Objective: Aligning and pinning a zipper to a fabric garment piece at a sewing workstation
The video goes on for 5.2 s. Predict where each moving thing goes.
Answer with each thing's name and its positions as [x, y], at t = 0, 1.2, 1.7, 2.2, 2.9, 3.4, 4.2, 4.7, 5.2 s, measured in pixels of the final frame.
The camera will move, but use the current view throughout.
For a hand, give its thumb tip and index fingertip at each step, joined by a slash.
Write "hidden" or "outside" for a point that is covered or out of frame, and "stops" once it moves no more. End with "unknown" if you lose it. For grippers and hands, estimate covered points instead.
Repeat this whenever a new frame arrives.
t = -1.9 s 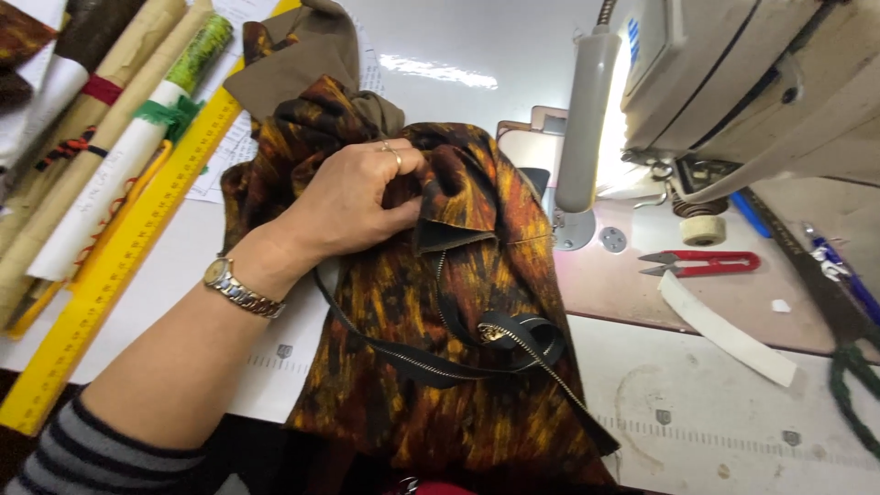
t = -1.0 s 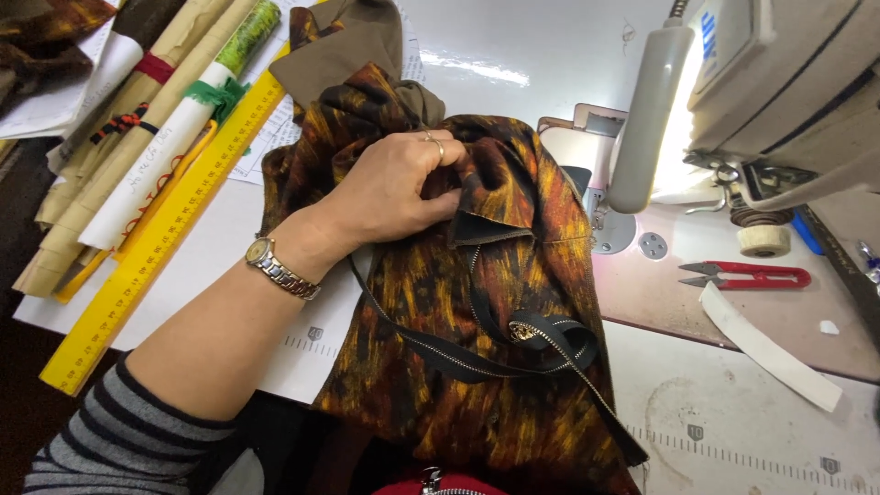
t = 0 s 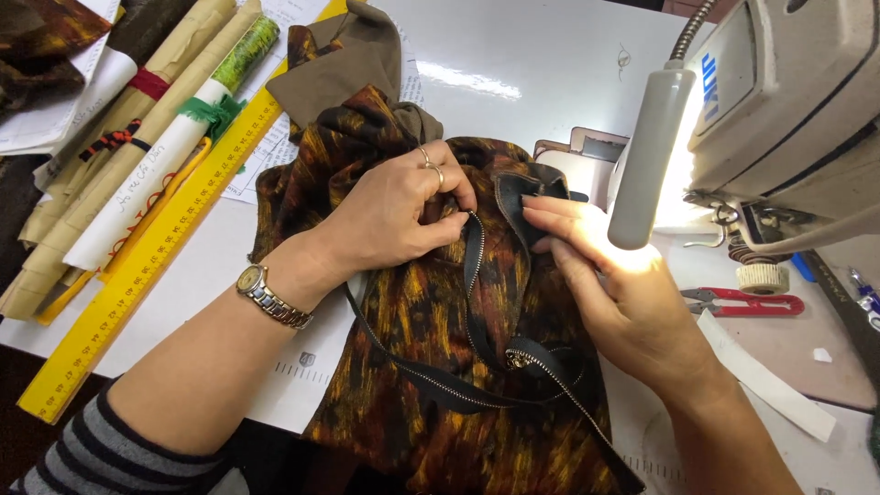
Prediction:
black metal-toothed zipper: [488, 357] [487, 363] [490, 367] [492, 369] [489, 364] [492, 363] [491, 368] [496, 369] [506, 366]
left hand: [465, 219]/[467, 215] [464, 221]/[473, 218] [468, 222]/[480, 219] [481, 235]/[492, 232] [496, 235]/[499, 225] [492, 221]/[495, 225] [492, 224]/[503, 219] [482, 204]/[487, 205] [481, 197]/[484, 197]
right hand: [558, 248]/[525, 215] [524, 265]/[535, 242] [545, 235]/[545, 245] [500, 262]/[540, 244] [503, 254]/[526, 242] [528, 237]/[530, 193] [528, 238]/[547, 249] [530, 399]/[538, 350] [535, 407]/[537, 347]

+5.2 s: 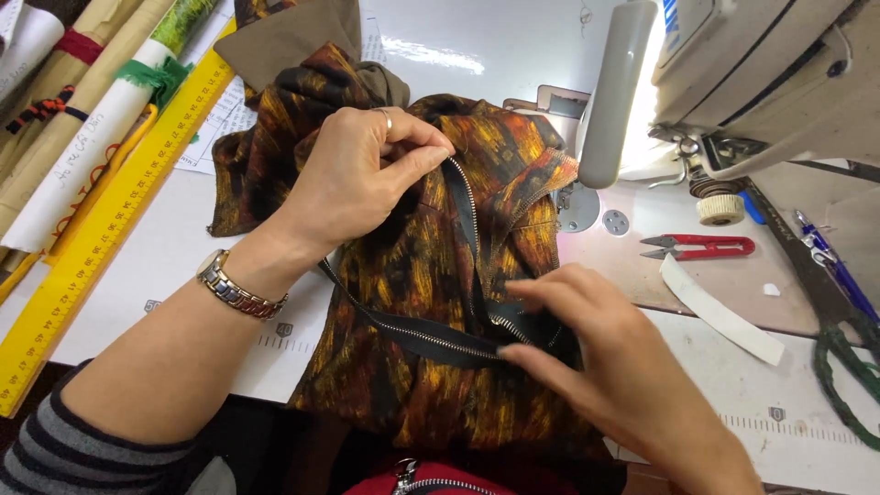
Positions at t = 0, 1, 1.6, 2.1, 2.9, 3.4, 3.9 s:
black metal-toothed zipper: [484, 316] [550, 317] [481, 331] [473, 331] [463, 334] [462, 331] [461, 326]
left hand: [451, 150]/[453, 151] [446, 145]/[448, 151] [449, 151]/[453, 155] [441, 189]/[450, 184] [442, 174]/[459, 157] [451, 194]/[465, 174] [485, 204]/[491, 199]
right hand: [514, 352]/[513, 296] [607, 301]/[575, 315] [509, 204]/[513, 227] [494, 179]/[452, 178] [525, 196]/[503, 207] [495, 208]/[503, 196] [481, 216]/[510, 209]

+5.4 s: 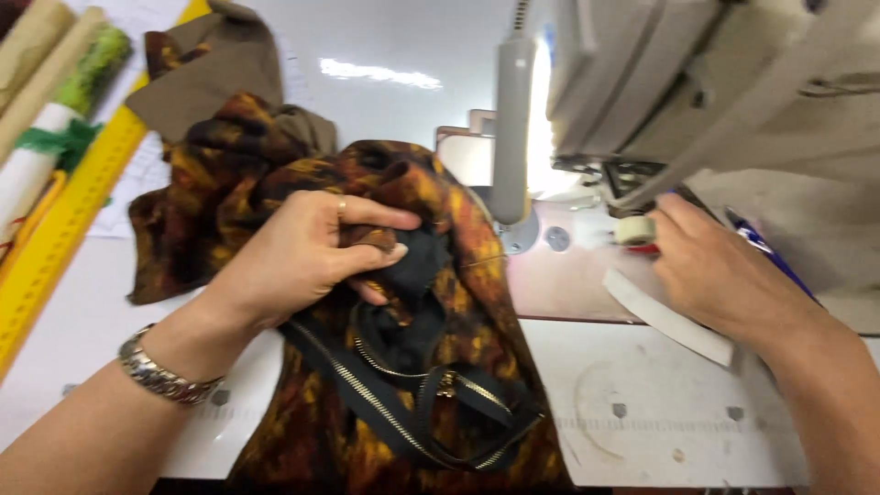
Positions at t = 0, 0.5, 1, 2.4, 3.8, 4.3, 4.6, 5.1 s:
orange and black patterned garment: [378, 296] [359, 294] [357, 283] [353, 296] stops
black metal-toothed zipper: [413, 378] [401, 371] stops
red thread snips: [643, 246] [445, 285] [451, 256] [440, 264] [435, 265] stops
left hand: [405, 253]/[423, 223] [391, 249]/[413, 211] [392, 240]/[407, 206] [397, 240]/[406, 212] stops
right hand: [678, 260]/[665, 252] [447, 307]/[428, 316] [461, 243]/[455, 306] [454, 249]/[461, 321] [450, 257]/[438, 307] stops

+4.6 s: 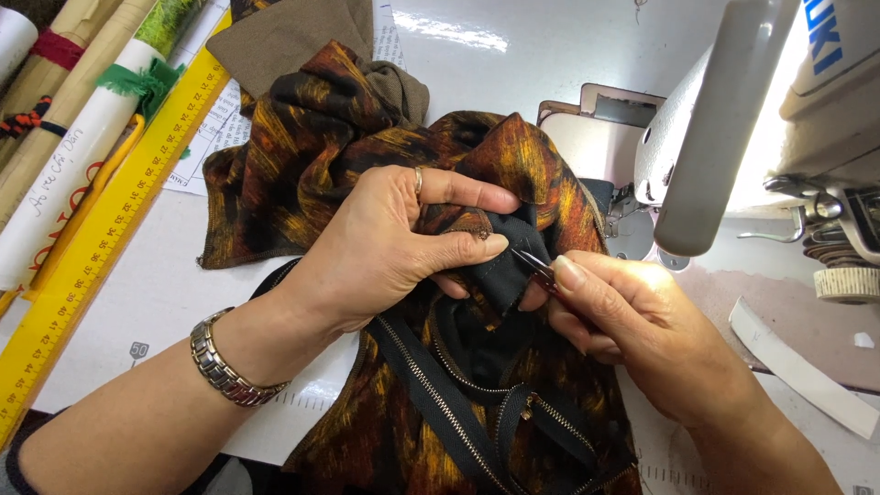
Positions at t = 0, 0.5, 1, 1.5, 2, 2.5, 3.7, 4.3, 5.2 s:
orange and black patterned garment: [440, 300] [440, 300] [441, 304] [442, 306] [445, 322] [444, 328] [446, 317] [447, 321] [493, 284]
black metal-toothed zipper: [488, 389] [488, 389] [492, 391] [487, 393] [488, 397] [488, 399] [489, 406] [490, 408] [496, 416]
red thread snips: [547, 275] [545, 274] [546, 274] [629, 265] [629, 294] [656, 295] [684, 365] [783, 330] [814, 341]
left hand: [507, 245]/[519, 209] [508, 246]/[520, 210] [512, 248]/[524, 215] [510, 250]/[521, 216] [513, 267]/[532, 239] [505, 273]/[534, 253] [508, 262]/[524, 231] [500, 262]/[531, 231] [503, 315]/[551, 197]
right hand: [566, 268]/[530, 318] [561, 267]/[533, 318] [552, 272]/[545, 324] [567, 285]/[580, 286] [564, 312]/[566, 315] [566, 292]/[553, 292] [620, 364]/[617, 344] [735, 347]/[767, 300] [515, 285]/[519, 263]

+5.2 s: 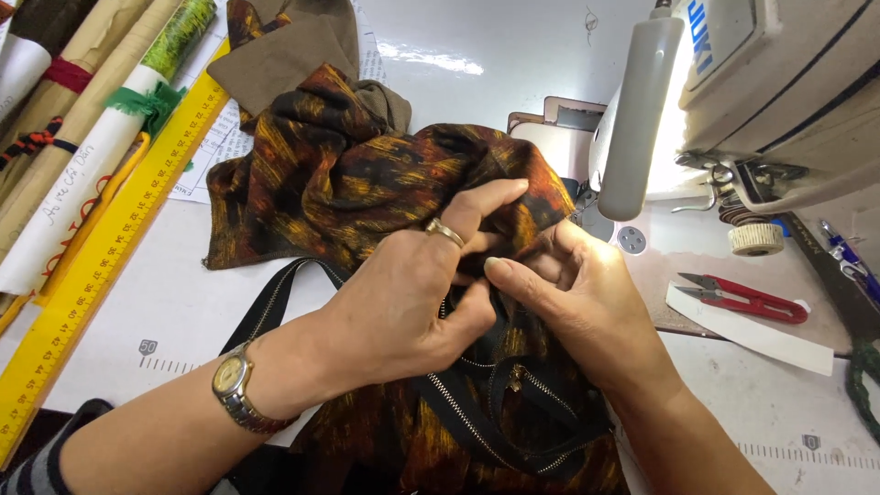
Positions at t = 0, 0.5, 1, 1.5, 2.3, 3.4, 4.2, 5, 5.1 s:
orange and black patterned garment: [474, 261] [453, 294] [470, 292] [469, 280] [443, 267] [460, 285] [460, 275] stops
black metal-toothed zipper: [481, 366] [481, 365] [478, 369] [478, 367] [417, 377] [476, 379] stops
left hand: [484, 283]/[517, 181] [502, 259]/[509, 217] [488, 261]/[504, 226] [495, 241]/[486, 236] [472, 276]/[458, 272] [499, 286]/[514, 270] [493, 240]/[505, 262] [499, 239]/[516, 245] [499, 242]/[515, 241]
right hand: [493, 263]/[496, 246] [515, 263]/[502, 245] [515, 247]/[496, 228] [531, 243]/[508, 231] [421, 350]/[438, 278] [554, 336]/[559, 333] [552, 287]/[557, 264] [549, 267]/[543, 257] [549, 270]/[542, 259]

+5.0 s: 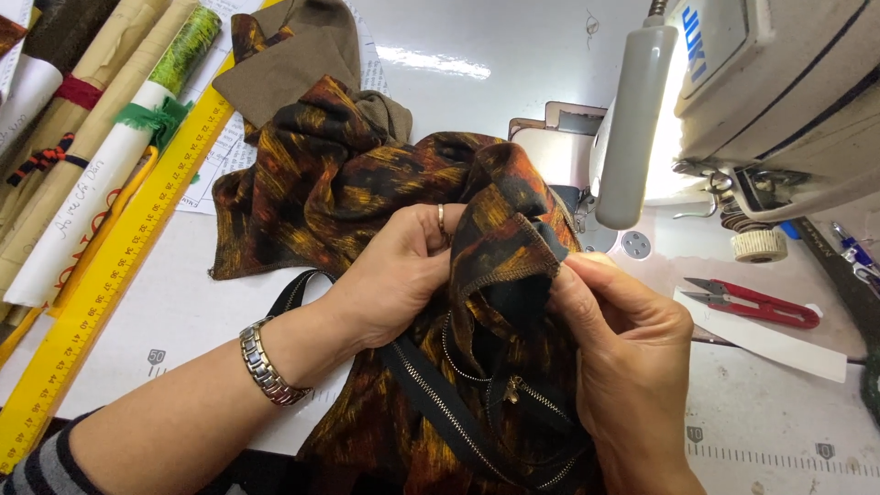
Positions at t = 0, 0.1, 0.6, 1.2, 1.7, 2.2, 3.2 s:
right hand: [552, 272]/[546, 262] [552, 275]/[545, 264] [539, 281]/[533, 252] [540, 291]/[524, 277] [549, 281]/[531, 261] [543, 278]/[537, 264] [540, 273]/[534, 263]

